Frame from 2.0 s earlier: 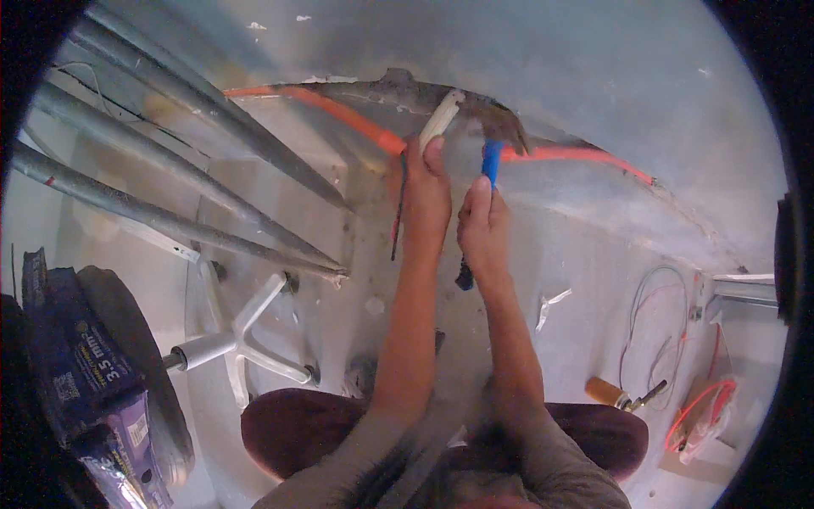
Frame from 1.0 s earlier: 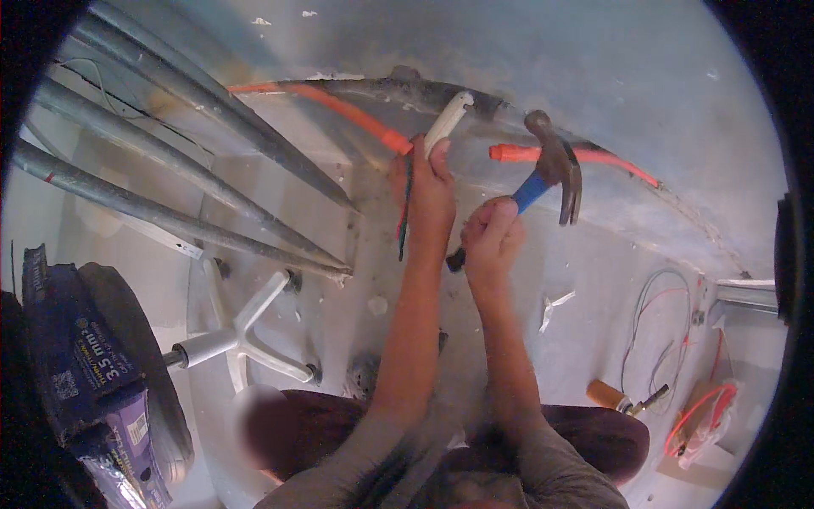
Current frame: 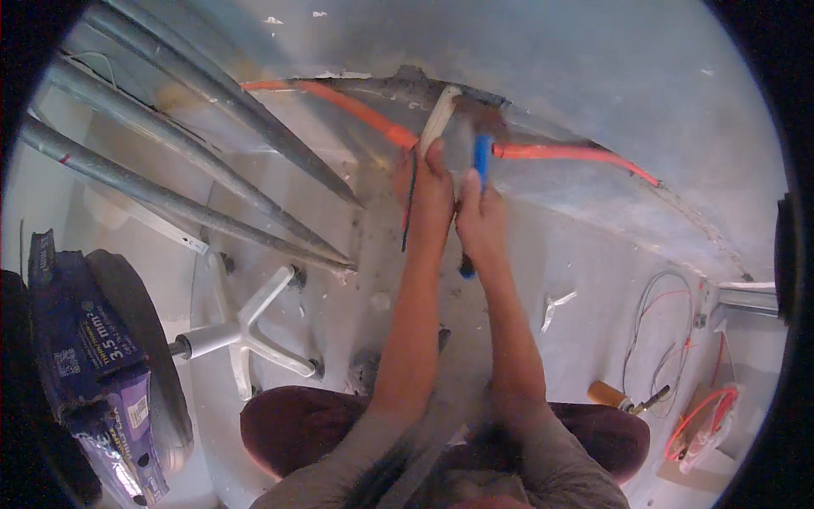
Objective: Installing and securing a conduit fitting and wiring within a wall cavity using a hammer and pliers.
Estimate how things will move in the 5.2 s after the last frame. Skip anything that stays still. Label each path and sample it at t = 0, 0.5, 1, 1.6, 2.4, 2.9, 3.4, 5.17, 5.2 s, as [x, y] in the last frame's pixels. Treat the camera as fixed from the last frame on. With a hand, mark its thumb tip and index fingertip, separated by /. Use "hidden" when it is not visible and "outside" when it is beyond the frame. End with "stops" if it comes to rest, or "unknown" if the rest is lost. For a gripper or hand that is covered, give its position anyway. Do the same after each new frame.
claw hammer with blue handle: [482, 158] [507, 176] [510, 184] [500, 162] [497, 181] [505, 179] [497, 183] [543, 207] [541, 210]
white-handled chisel tool: [438, 117] [437, 121] [448, 118] [441, 116] [450, 112] [446, 108] [451, 115] [521, 90] [520, 88]
left hand: [437, 145]/[420, 142] [434, 147]/[422, 149] [443, 139]/[426, 141] [438, 137]/[423, 142] [443, 131]/[428, 131] [439, 131]/[420, 129] [445, 137]/[421, 129] [503, 123]/[484, 96] [505, 122]/[485, 95]
right hand: [475, 177]/[468, 203] [494, 188]/[478, 218] [497, 203]/[477, 222] [489, 181]/[469, 209] [468, 186]/[453, 202] [464, 176]/[452, 203] [484, 200]/[461, 224] [528, 225]/[503, 238] [525, 225]/[504, 237]

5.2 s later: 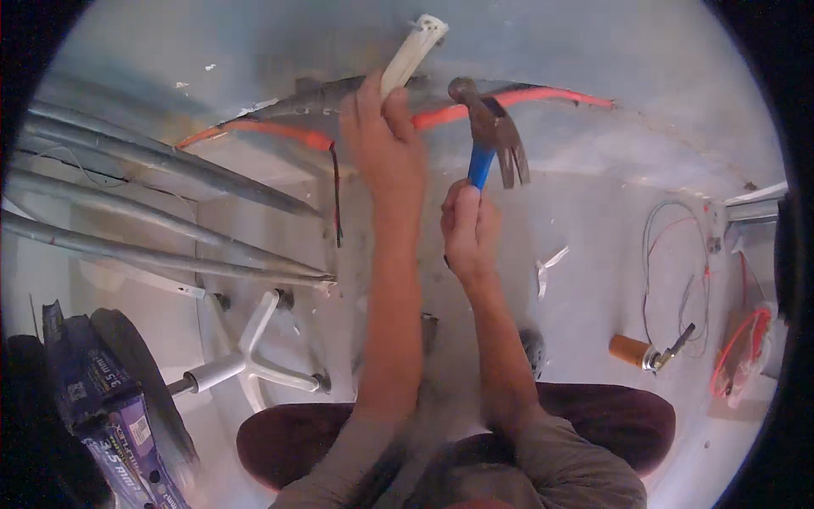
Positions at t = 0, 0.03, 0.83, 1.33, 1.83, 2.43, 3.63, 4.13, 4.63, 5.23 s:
claw hammer with blue handle: [481, 165] [479, 169] [469, 166] [456, 176] [456, 161] [458, 146] [462, 170] [454, 137] [481, 169] [463, 173]
white-handled chisel tool: [410, 56] [407, 55] [406, 93] [396, 110] [391, 107] [379, 101] [410, 59] [407, 66] [399, 115] [403, 110]
left hand: [400, 95]/[377, 76] [401, 93]/[377, 75] [409, 125]/[387, 114] [392, 141]/[378, 136] [383, 132]/[373, 130] [380, 122]/[372, 125] [401, 95]/[389, 85] [407, 103]/[391, 97] [396, 149]/[384, 151] [392, 130]/[385, 133]
right hand: [466, 188]/[450, 210] [462, 189]/[450, 208] [452, 181]/[448, 201] [444, 195]/[432, 217] [434, 181]/[419, 197] [429, 159]/[414, 187] [450, 187]/[446, 196] [449, 160]/[449, 177] [474, 189]/[454, 214] [456, 192]/[440, 221]

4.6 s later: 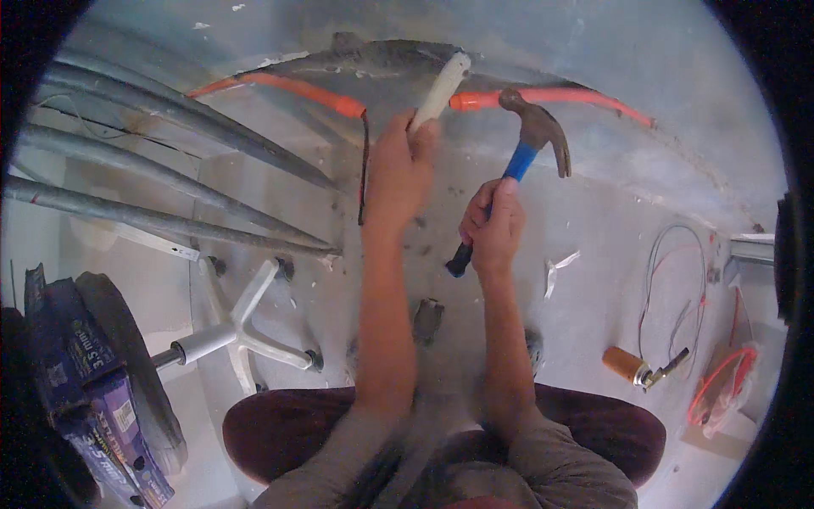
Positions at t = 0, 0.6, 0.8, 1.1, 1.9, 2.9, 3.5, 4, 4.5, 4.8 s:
claw hammer with blue handle: [519, 162] [499, 162] [500, 159] [512, 157] [488, 137] [547, 165] [507, 170] [502, 163] [508, 164] [507, 158]
white-handled chisel tool: [440, 90] [444, 87] [444, 86] [446, 85] [439, 84] [458, 91] [468, 53] [457, 71] [445, 83] [443, 84]
left hand: [434, 126]/[417, 126] [431, 105]/[420, 107] [435, 102]/[424, 108] [436, 100]/[424, 107] [433, 96]/[418, 104] [452, 111]/[432, 114] [451, 78]/[435, 69] [451, 94]/[431, 90] [430, 110]/[423, 118] [422, 108]/[422, 116]
right hand: [510, 181]/[482, 203] [490, 182]/[467, 209] [492, 180]/[466, 200] [494, 175]/[467, 190] [464, 162]/[454, 182] [532, 179]/[500, 210] [488, 183]/[483, 188] [486, 178]/[476, 197] [496, 179]/[477, 200] [496, 175]/[475, 197]

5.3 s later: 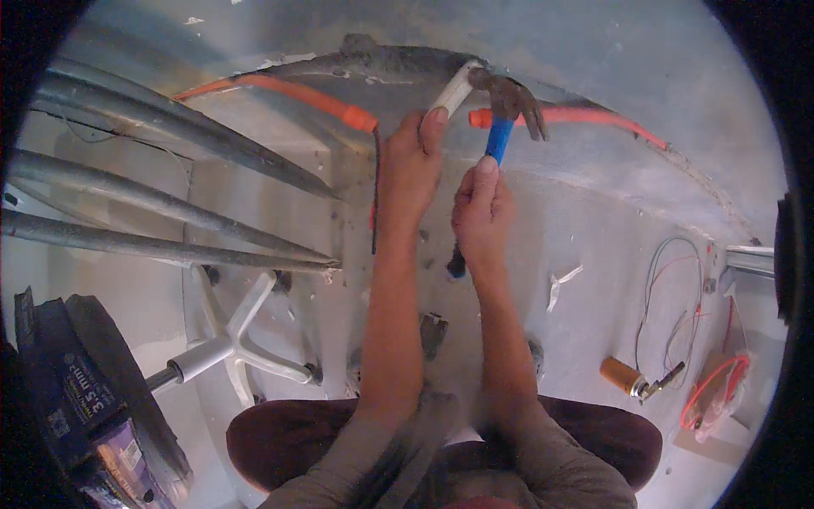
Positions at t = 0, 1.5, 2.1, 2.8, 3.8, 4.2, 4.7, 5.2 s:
claw hammer with blue handle: [497, 140] [482, 153] [413, 123] [398, 139] [370, 130] [373, 120] [485, 151] [509, 155]
white-handled chisel tool: [452, 94] [412, 87] [395, 79] [390, 85] [369, 78] [368, 75] [405, 84] [414, 84]
left hand: [440, 111]/[429, 125] [410, 110]/[399, 122] [396, 110]/[410, 121] [374, 128]/[396, 130] [368, 106]/[394, 109] [364, 109]/[395, 111] [409, 114]/[392, 122] [415, 105]/[395, 115]
right hand: [493, 169]/[469, 197] [474, 181]/[458, 209] [416, 149]/[438, 157] [400, 161]/[424, 151] [378, 162]/[406, 127] [384, 141]/[412, 121] [462, 176]/[458, 207] [486, 171]/[456, 206]

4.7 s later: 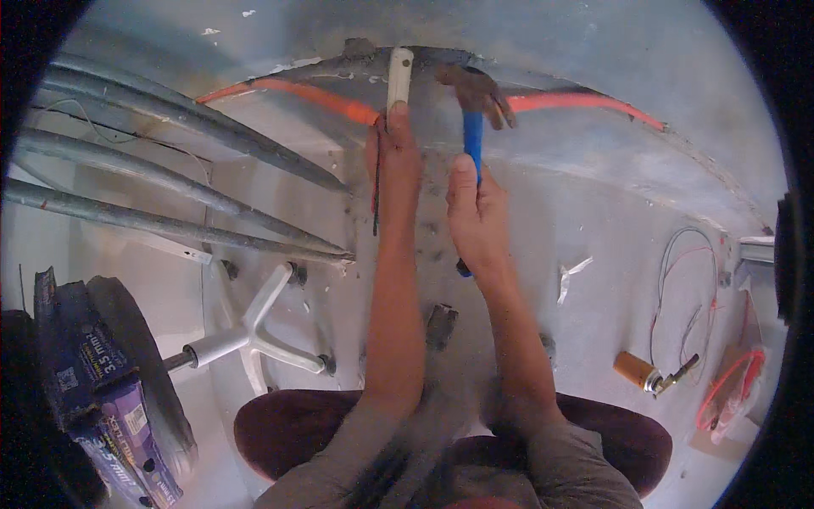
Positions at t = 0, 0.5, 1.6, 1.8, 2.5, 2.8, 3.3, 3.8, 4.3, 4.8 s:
claw hammer with blue handle: [472, 137] [497, 140] [480, 137] [452, 121] [462, 135] [462, 136] [442, 116] [507, 157] [481, 153] [479, 155]
white-handled chisel tool: [398, 83] [405, 82] [409, 79] [402, 79] [414, 85] [400, 78] [394, 79] [430, 98] [408, 104] [414, 104]
left hand: [402, 109]/[389, 119] [407, 100]/[391, 112] [410, 96]/[396, 109] [403, 95]/[392, 112] [411, 104]/[394, 120] [402, 94]/[384, 107] [399, 91]/[386, 107] [429, 118]/[414, 130] [406, 124]/[392, 129] [406, 129]/[394, 134]
right hand: [451, 161]/[451, 193] [476, 157]/[450, 192] [457, 155]/[438, 184] [442, 141]/[425, 171] [444, 154]/[435, 186] [448, 154]/[431, 186] [430, 134]/[423, 169] [493, 174]/[474, 208] [468, 176]/[458, 209] [467, 176]/[457, 210]

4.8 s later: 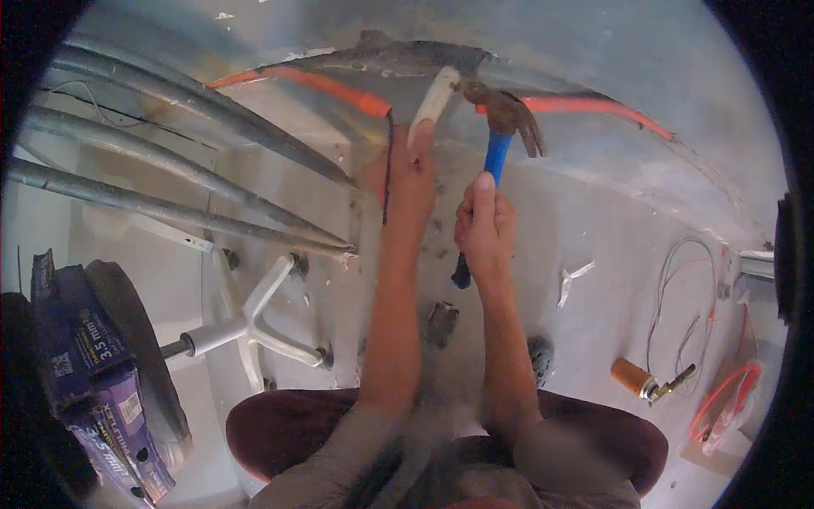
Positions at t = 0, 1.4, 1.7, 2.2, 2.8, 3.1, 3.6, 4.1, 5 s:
claw hammer with blue handle: [496, 155] [494, 143] [496, 137] [493, 144] [468, 124] [467, 117] [492, 149] [496, 148] [510, 156]
white-handled chisel tool: [434, 101] [436, 84] [423, 77] [436, 79] [427, 74] [419, 77] [445, 79] [443, 76] [437, 90]
left hand: [425, 124]/[411, 129] [432, 98]/[414, 113] [417, 94]/[409, 112] [434, 100]/[411, 107] [422, 90]/[407, 104] [413, 89]/[404, 108] [440, 94]/[425, 108] [440, 88]/[425, 108] [435, 107]/[423, 128]
right hand: [483, 175]/[471, 208] [479, 159]/[467, 195] [469, 148]/[450, 178] [479, 161]/[460, 190] [454, 147]/[439, 173] [452, 136]/[440, 168] [476, 166]/[454, 192] [460, 148]/[445, 178] [493, 167]/[469, 200]

